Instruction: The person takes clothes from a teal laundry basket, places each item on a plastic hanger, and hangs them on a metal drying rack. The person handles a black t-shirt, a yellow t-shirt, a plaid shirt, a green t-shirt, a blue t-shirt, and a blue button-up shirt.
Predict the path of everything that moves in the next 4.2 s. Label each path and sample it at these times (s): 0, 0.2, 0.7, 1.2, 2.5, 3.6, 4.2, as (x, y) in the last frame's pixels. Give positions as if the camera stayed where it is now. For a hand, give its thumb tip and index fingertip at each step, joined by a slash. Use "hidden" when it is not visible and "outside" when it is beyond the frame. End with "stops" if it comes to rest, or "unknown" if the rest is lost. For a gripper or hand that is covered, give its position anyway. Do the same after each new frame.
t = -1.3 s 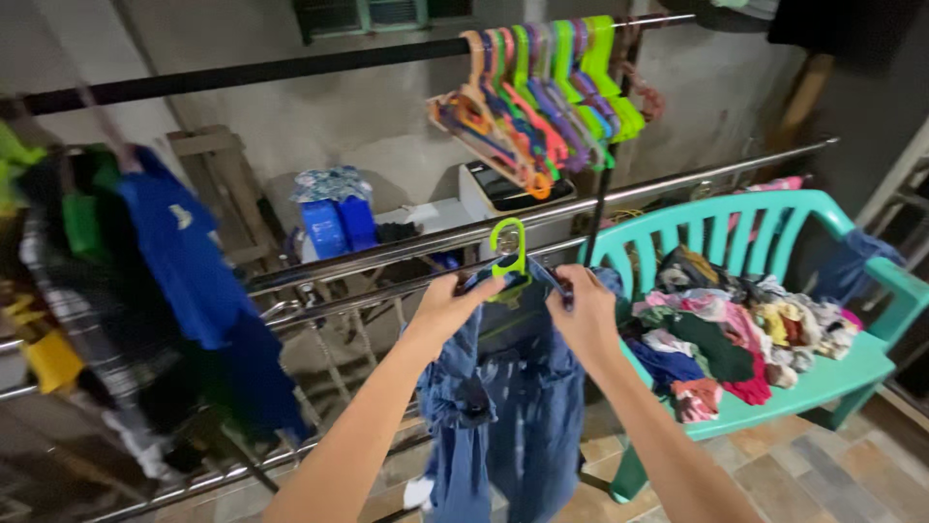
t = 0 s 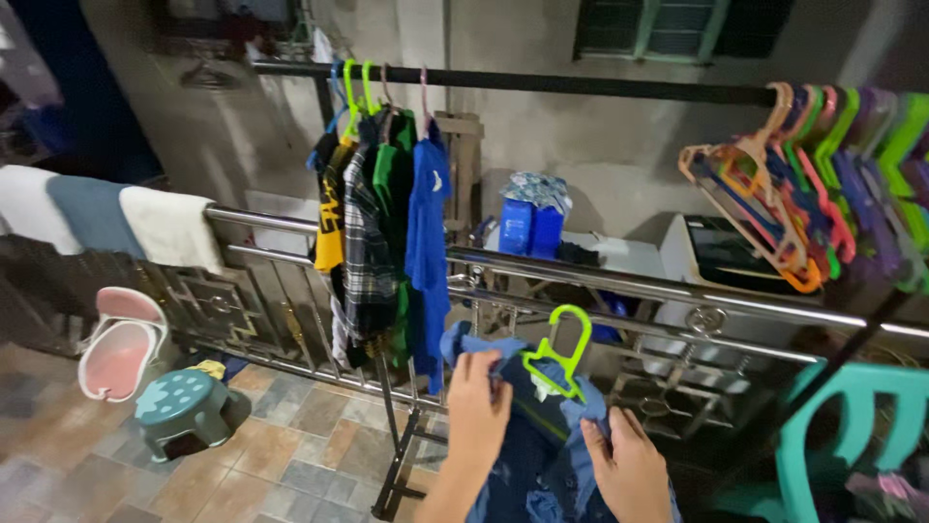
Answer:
blue denim button-up shirt: (540, 472) (548, 446) (468, 337) (348, 274) (325, 252) hidden hidden
lime green plastic hanger: (555, 366) (548, 324) (444, 213) (306, 108) (320, 98) hidden hidden
bunch of assorted shirts on hangers: (383, 240) (383, 240) (373, 225) hidden (402, 228) hidden hidden
left hand: (498, 381)/(494, 355) (510, 363)/(509, 339) (342, 159)/(317, 136) (427, 179)/(432, 184) (350, 212)/(346, 181) outside outside
right hand: (587, 419)/(608, 422) (576, 381)/(599, 382) (512, 281)/(513, 278) (412, 163)/(412, 165) (364, 196)/(391, 160) outside outside

